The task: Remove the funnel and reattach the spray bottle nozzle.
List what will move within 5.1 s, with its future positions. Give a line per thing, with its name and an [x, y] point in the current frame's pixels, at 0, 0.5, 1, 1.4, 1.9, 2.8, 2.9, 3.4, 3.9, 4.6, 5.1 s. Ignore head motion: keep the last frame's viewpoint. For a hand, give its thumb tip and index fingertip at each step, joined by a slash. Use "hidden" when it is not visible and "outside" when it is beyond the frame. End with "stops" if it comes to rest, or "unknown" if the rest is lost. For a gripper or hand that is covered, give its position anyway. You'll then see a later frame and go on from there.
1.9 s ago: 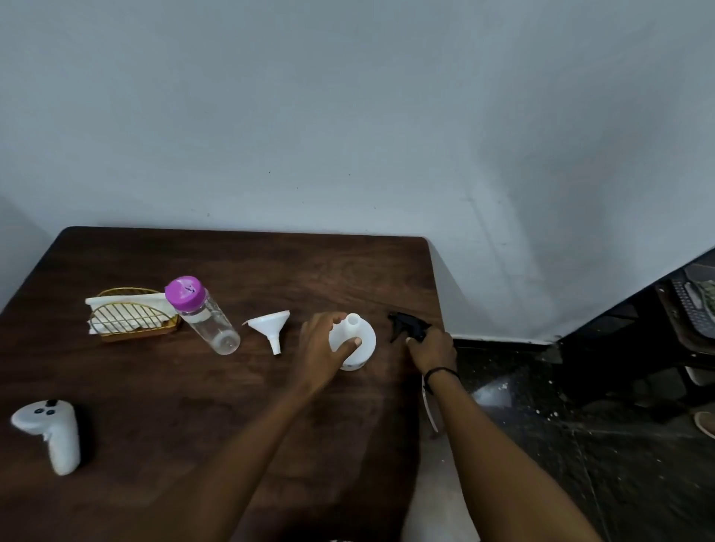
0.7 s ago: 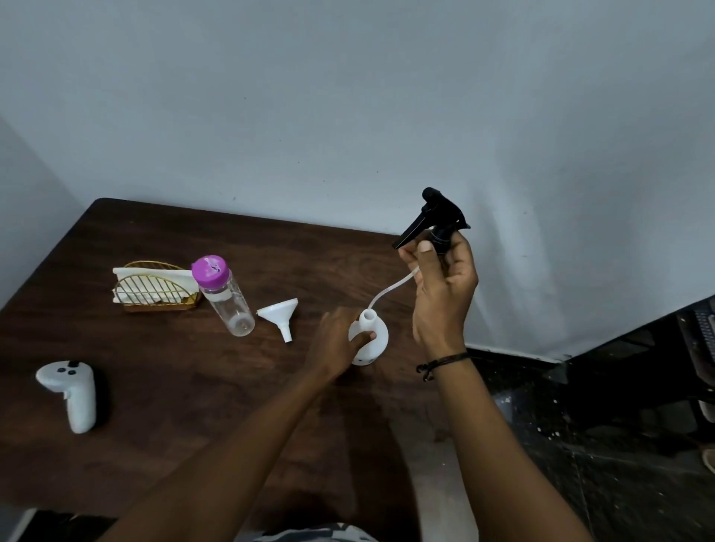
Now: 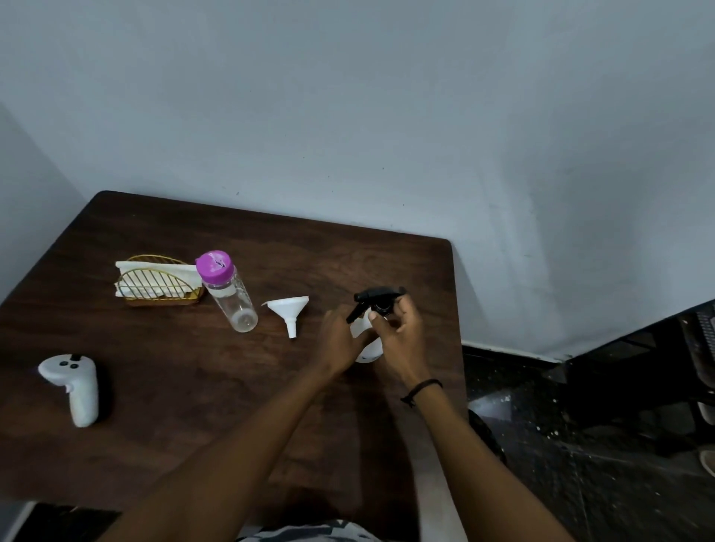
black spray nozzle: [378, 298] [366, 306] [368, 308] [370, 305] [370, 305] [371, 303] [372, 303] [373, 303] [372, 304] [406, 378] [400, 398]
white spray bottle: [368, 339] [366, 343] [364, 347] [363, 345] [365, 345] [370, 344] [372, 345] [369, 349] [367, 351] [404, 464] [428, 504]
left hand: [382, 325]/[366, 311] [366, 323]/[362, 314] [364, 330]/[367, 316] [366, 327]/[368, 319] [368, 324]/[367, 319] [368, 324]/[367, 323] [371, 330]/[375, 318] [360, 330]/[365, 310] [362, 335]/[367, 323] [405, 424]/[411, 415] [349, 428]/[359, 435]
right hand: [371, 313]/[375, 293] [361, 323]/[367, 306] [359, 322]/[368, 311] [359, 314]/[376, 313] [364, 317]/[373, 319] [362, 323]/[366, 305] [365, 326]/[364, 308] [359, 323]/[363, 308] [353, 323]/[363, 318] [381, 394]/[380, 384] [377, 410]/[386, 403]

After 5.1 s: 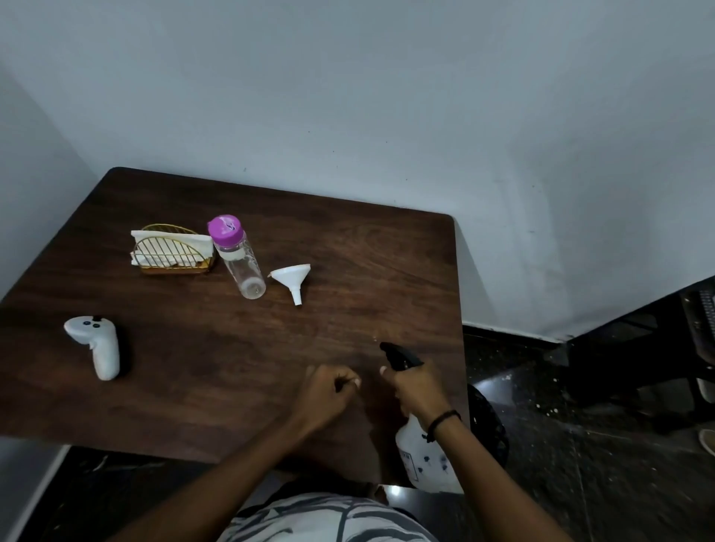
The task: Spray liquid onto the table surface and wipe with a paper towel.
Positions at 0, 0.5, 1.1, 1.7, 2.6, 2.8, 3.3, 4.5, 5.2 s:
black spray nozzle: [400, 356] [396, 356] [391, 351] [410, 310] [420, 255] stops
white spray bottle: [426, 455] [432, 456] [429, 451] [416, 388] [402, 297] [408, 293] stops
folded white paper towel: [173, 240] [173, 240] [173, 240] [173, 240] [173, 240] [173, 240] [173, 240] [174, 240] [159, 210]
left hand: [352, 382]/[361, 389] [348, 379]/[353, 380] [356, 372]/[354, 381] [355, 366]/[352, 374] [362, 342]/[365, 347] [353, 334]/[358, 339] [204, 261]/[212, 256] [140, 255]/[139, 236] [144, 228]/[134, 203]
right hand: [379, 368]/[388, 363] [371, 372]/[391, 365] [367, 364]/[392, 359] [388, 325]/[390, 318] [392, 265]/[403, 252] [406, 286]/[431, 275] [205, 216]/[210, 217] [216, 241]/[203, 244] [176, 197]/[165, 195]

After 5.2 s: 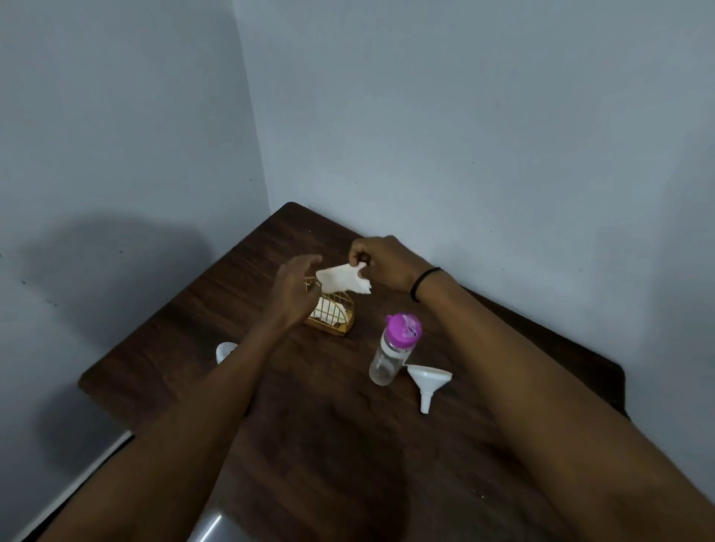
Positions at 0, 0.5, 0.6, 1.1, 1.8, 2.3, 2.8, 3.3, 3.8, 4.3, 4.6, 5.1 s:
folded white paper towel: [343, 279] [497, 330] [538, 404] [463, 522] [460, 448] [431, 432] [470, 438] [468, 462] [506, 472] [469, 497] [471, 504] outside
left hand: [317, 286]/[318, 260] [444, 317]/[455, 310] [476, 371]/[498, 364] [429, 492]/[457, 491] [441, 462]/[447, 452] [418, 439]/[427, 426] [426, 436]/[430, 427] [431, 437]/[434, 428] [444, 445]/[446, 438] [449, 493]/[474, 487] [456, 503]/[460, 499] outside
right hand: [363, 273]/[355, 268] [527, 344]/[535, 333] [575, 422]/[579, 404] outside [434, 489]/[456, 452] [404, 481]/[424, 437] [422, 477]/[448, 441] [426, 506]/[457, 468] [470, 508]/[497, 479] [448, 535]/[457, 494] outside/[471, 540] outside

